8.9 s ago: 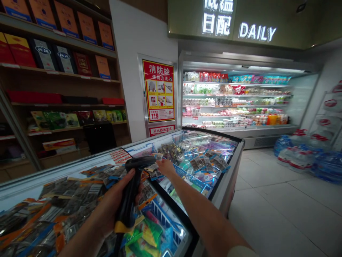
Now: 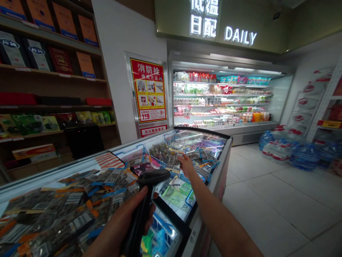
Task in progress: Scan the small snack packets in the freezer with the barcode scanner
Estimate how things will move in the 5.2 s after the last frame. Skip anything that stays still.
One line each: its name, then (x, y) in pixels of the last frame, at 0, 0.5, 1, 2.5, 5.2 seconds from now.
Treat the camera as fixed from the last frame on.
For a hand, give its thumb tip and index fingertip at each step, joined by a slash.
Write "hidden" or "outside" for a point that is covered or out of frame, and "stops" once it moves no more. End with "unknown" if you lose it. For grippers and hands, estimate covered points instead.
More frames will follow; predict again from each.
black and yellow barcode scanner: (141, 211) (148, 213) (133, 209) (113, 198) (141, 201)
orange-edged clear snack packet: (174, 160) (175, 160) (183, 159) hidden hidden
left hand: (148, 189)/(152, 195) (150, 193)/(157, 195) (141, 185)/(146, 192) (120, 176)/(127, 182) (146, 179)/(153, 185)
right hand: (178, 157)/(177, 155) (179, 156)/(178, 153) (183, 153)/(182, 152) (151, 164)/(148, 162) (190, 150)/(192, 144)

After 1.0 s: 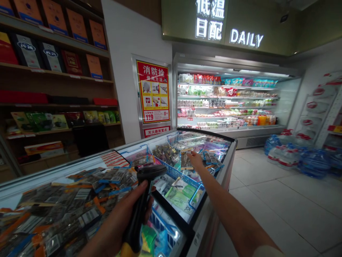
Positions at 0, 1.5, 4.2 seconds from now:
black and yellow barcode scanner: (139, 207) (121, 196) (147, 200)
left hand: (148, 184)/(152, 191) (127, 175)/(134, 181) (152, 178)/(158, 184)
right hand: (187, 154)/(186, 154) (155, 164)/(152, 162) (193, 151)/(195, 146)

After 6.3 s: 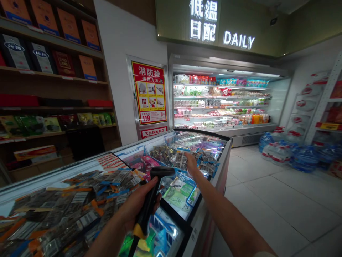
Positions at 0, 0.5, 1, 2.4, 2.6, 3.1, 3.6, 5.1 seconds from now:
black and yellow barcode scanner: (150, 200) (152, 201) (152, 201) (208, 183) (209, 183) (203, 190) (202, 198) (185, 205)
left hand: (157, 178)/(161, 187) (162, 180)/(165, 189) (160, 179)/(164, 189) (171, 176)/(165, 169) (178, 169)/(172, 162) (120, 174)/(114, 175) (144, 163)/(144, 160) (154, 169)/(153, 163)

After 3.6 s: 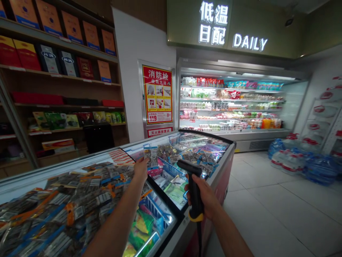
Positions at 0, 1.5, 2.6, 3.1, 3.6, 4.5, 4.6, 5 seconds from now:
black and yellow barcode scanner: (194, 189) (179, 194) (187, 201) (189, 194) (190, 189) (197, 187) (197, 187) (190, 195)
blue-edged clear snack packet: hidden hidden (161, 159) (162, 159) (163, 160) (169, 161) (170, 162) hidden
left hand: (148, 158)/(148, 155) (157, 164)/(156, 159) (160, 170)/(157, 157) (160, 170)/(159, 157) (164, 170)/(160, 157) (171, 167)/(170, 155) (167, 166)/(168, 155) (139, 167)/(140, 164)
right hand: (193, 174)/(187, 177) (175, 179)/(173, 186) (181, 182)/(178, 188) (186, 173)/(181, 181) (187, 168)/(180, 176) (195, 171)/(190, 175) (195, 171)/(190, 175) (188, 176)/(183, 180)

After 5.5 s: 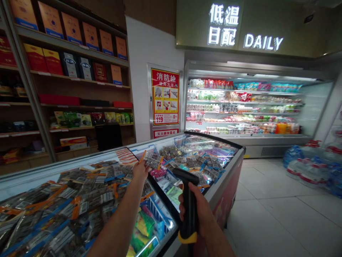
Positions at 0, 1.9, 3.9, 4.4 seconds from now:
black and yellow barcode scanner: (188, 203) (192, 194) (199, 189) (192, 194)
left hand: (146, 160)/(144, 159) (143, 171)/(144, 169) (174, 163)/(173, 161) unknown
right hand: (190, 182)/(181, 186) (194, 177)/(189, 180) (203, 174)/(196, 177) (196, 178)/(189, 180)

